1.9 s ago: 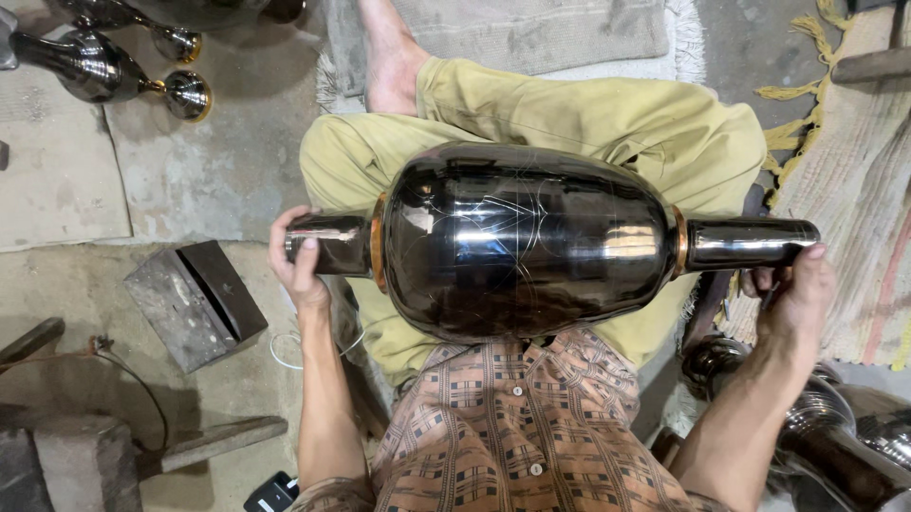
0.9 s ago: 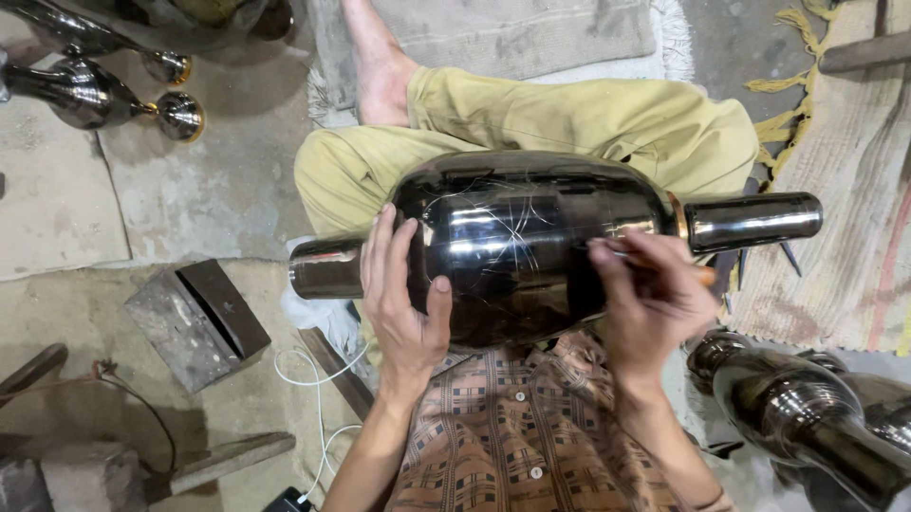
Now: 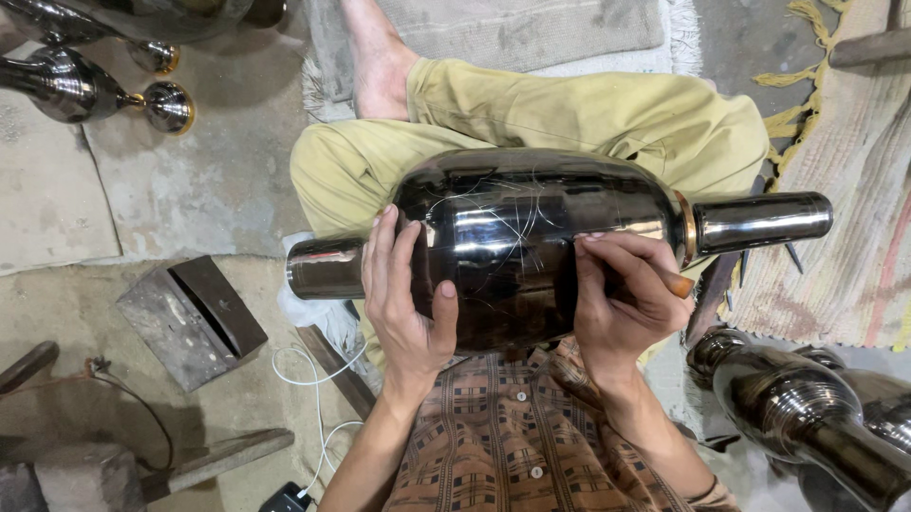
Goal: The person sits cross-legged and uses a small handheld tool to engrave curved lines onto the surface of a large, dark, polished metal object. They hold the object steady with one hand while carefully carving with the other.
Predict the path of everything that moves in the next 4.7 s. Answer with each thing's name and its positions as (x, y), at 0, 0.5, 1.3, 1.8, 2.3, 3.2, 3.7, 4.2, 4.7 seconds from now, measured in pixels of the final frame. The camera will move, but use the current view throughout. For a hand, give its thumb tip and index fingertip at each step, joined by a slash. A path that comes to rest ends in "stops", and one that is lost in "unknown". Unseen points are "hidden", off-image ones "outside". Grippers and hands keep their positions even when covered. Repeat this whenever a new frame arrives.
large dark polished metal vase: (535, 247) (534, 247) (529, 244) (527, 243) (525, 244) (521, 243) (517, 242) stops
small orange-handled engraving tool: (641, 265) (638, 267) (633, 264) (627, 260) (623, 256) (614, 253) (608, 248) stops
left hand: (447, 277)/(412, 223) (449, 274)/(413, 222) (444, 273)/(411, 218) (440, 271)/(408, 216) (440, 270)/(407, 214) (436, 268)/(404, 214) (430, 264)/(399, 211) stops
right hand: (584, 243)/(589, 237) (579, 246)/(584, 243) (572, 246)/(577, 245) (568, 245)/(572, 245) (564, 248)/(565, 248) (558, 254)/(559, 251) (555, 251)/(553, 250) (547, 251)/(547, 253) (549, 253)/(548, 256)

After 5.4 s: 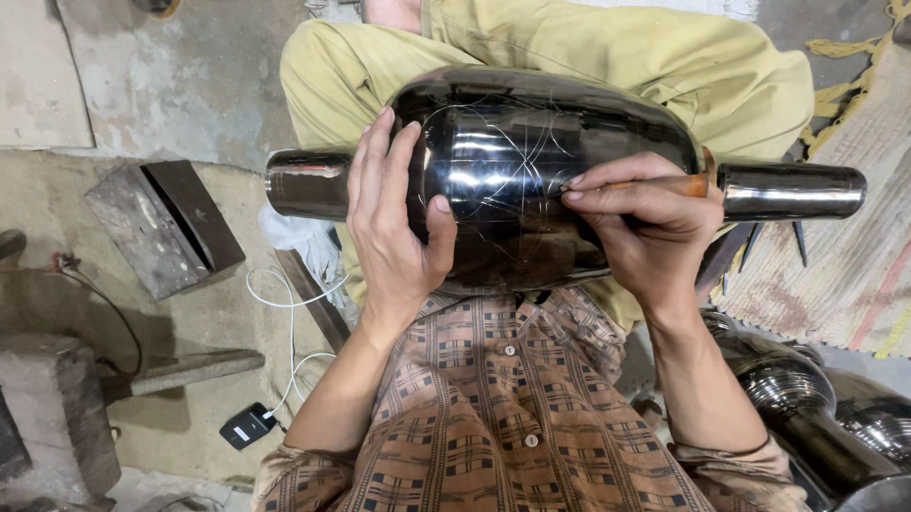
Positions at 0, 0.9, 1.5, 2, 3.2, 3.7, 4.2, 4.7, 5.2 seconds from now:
small orange-handled engraving tool: (639, 186) (635, 183) (634, 181) (634, 181) (870, 241) (817, 231) (751, 219) (667, 203) (662, 198)
left hand: (440, 189)/(408, 126) (437, 188)/(405, 125) (434, 186)/(402, 124) (436, 187)/(402, 123) (291, 173)/(261, 144) (288, 164)/(293, 156) (318, 169)/(275, 143) (474, 226)/(432, 167) (470, 222)/(429, 164)
right hand: (568, 196)/(573, 200) (569, 199)/(572, 201) (574, 204)/(574, 209) (587, 207)/(576, 213) (905, 182)/(877, 190) (875, 174)/(818, 196) (872, 210)/(894, 200) (600, 192)/(610, 174) (599, 179)/(616, 169)

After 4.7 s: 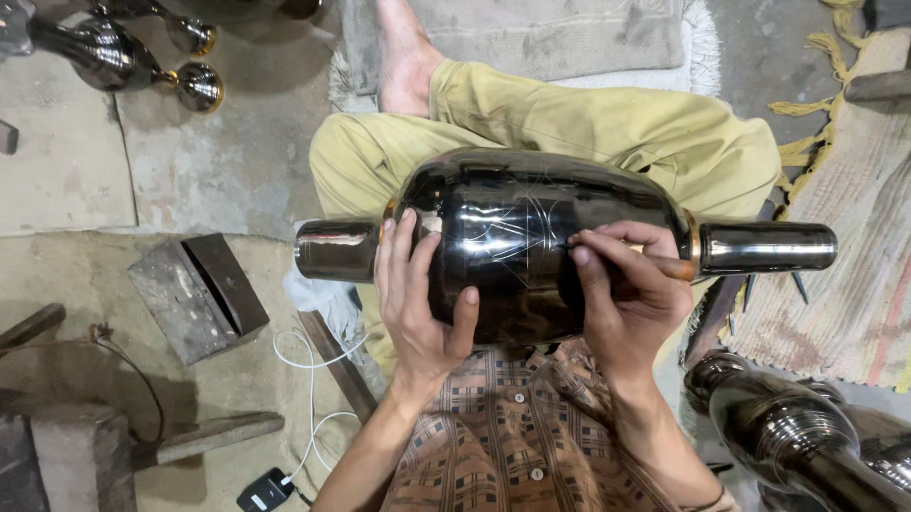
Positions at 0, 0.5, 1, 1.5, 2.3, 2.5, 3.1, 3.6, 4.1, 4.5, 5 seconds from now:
large dark polished metal vase: (539, 246) (535, 238) (532, 238) (529, 236) (523, 235) (523, 234) (522, 234) (517, 234) stops
small orange-handled engraving tool: (638, 257) (633, 254) (629, 257) (625, 252) (616, 246) (616, 246) (611, 243) (605, 239) (602, 238) (598, 233) (596, 230)
left hand: (469, 283)/(432, 233) (466, 280)/(429, 231) (464, 277)/(428, 228) (461, 276)/(426, 226) (457, 273)/(421, 220) (456, 272)/(420, 221) (453, 270)/(417, 219) (450, 267)/(414, 217) stops
right hand: (579, 249)/(585, 235) (577, 238)/(591, 230) (571, 238)/(580, 233) (567, 236)/(575, 233) (561, 240)/(565, 238) (561, 239)/(565, 237) (556, 247)/(557, 246) (553, 250)/(551, 246) stops

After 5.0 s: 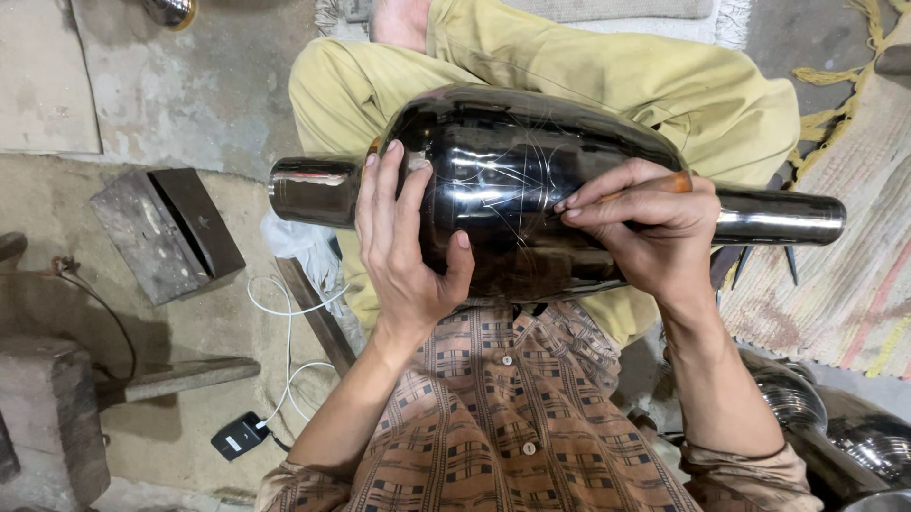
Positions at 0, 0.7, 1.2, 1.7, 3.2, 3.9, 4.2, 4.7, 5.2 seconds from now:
large dark polished metal vase: (535, 195) (535, 193) (536, 191) (538, 190) (541, 189) (548, 202) (543, 211) (543, 221) (557, 218)
small orange-handled engraving tool: (629, 195) (628, 193) (628, 187) (628, 184) (627, 179) (858, 239) (853, 247) (843, 261) (833, 275)
left hand: (455, 225)/(421, 166) (456, 228)/(421, 167) (457, 226)/(422, 165) (456, 224)/(422, 163) (464, 223)/(427, 162) (326, 202)/(284, 166) (291, 199)/(287, 163) (299, 181)/(307, 169) (403, 213)/(373, 166)
right hand: (570, 213)/(573, 212) (582, 223)/(577, 221) (586, 226)/(579, 222) (585, 220)/(580, 220) (608, 219)/(591, 226) (835, 217)/(830, 206) (861, 227)/(823, 226) (851, 203)/(811, 228) (781, 244)/(834, 224)

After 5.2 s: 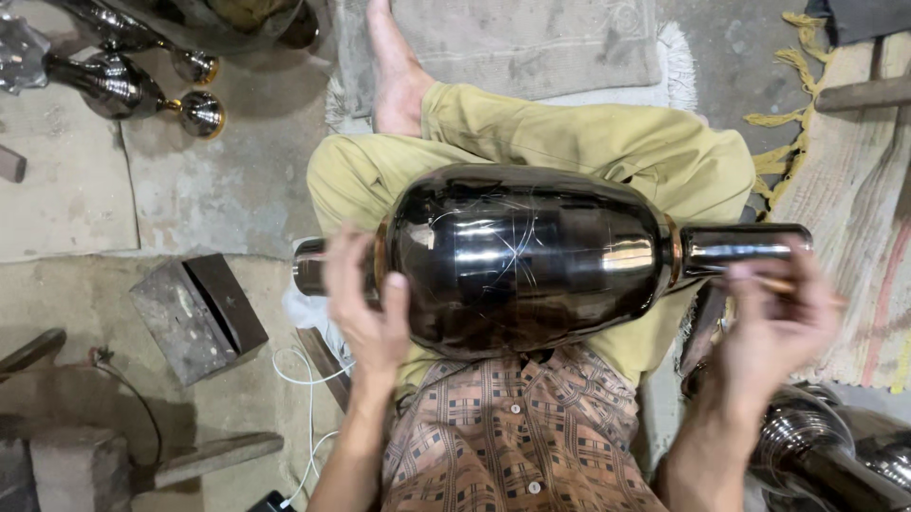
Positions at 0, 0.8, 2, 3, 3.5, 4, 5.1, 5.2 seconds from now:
large dark polished metal vase: (530, 262) (527, 258) (528, 252) (523, 247) stops
small orange-handled engraving tool: (787, 289) (627, 280) (622, 280) (614, 274) (606, 271) (602, 266) (597, 256) (597, 257)
left hand: (392, 271)/(366, 233) (441, 285)/(411, 240) (438, 278)/(410, 234) (434, 272)/(406, 227) (432, 271)/(405, 226) (432, 269)/(404, 226) stops
right hand: (737, 265)/(777, 243) (572, 258)/(585, 253) (567, 255)/(575, 256) (559, 255)/(564, 255) (553, 259)/(556, 260) (551, 259)/(554, 260) stops

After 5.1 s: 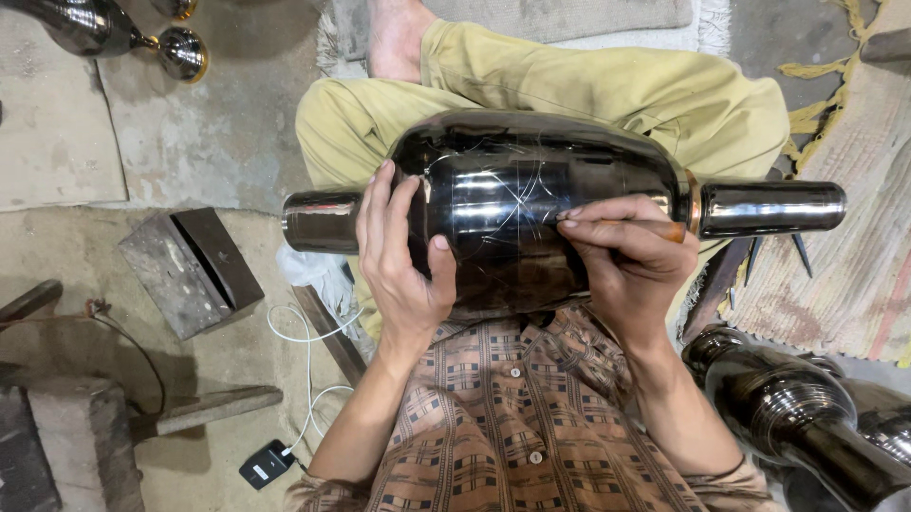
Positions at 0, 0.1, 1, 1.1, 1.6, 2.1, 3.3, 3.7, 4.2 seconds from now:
small orange-handled engraving tool: (626, 225) (626, 226) (621, 214) (622, 214) (624, 208) (622, 206) (620, 200) (616, 198) (656, 191)
right hand: (566, 223)/(569, 224) (566, 225)/(569, 226) (568, 222)/(566, 222) (568, 221)/(566, 221) (569, 219)/(568, 220) (566, 222)/(566, 222) (573, 219)/(567, 223) (573, 223)/(567, 226) (607, 218)/(612, 217)

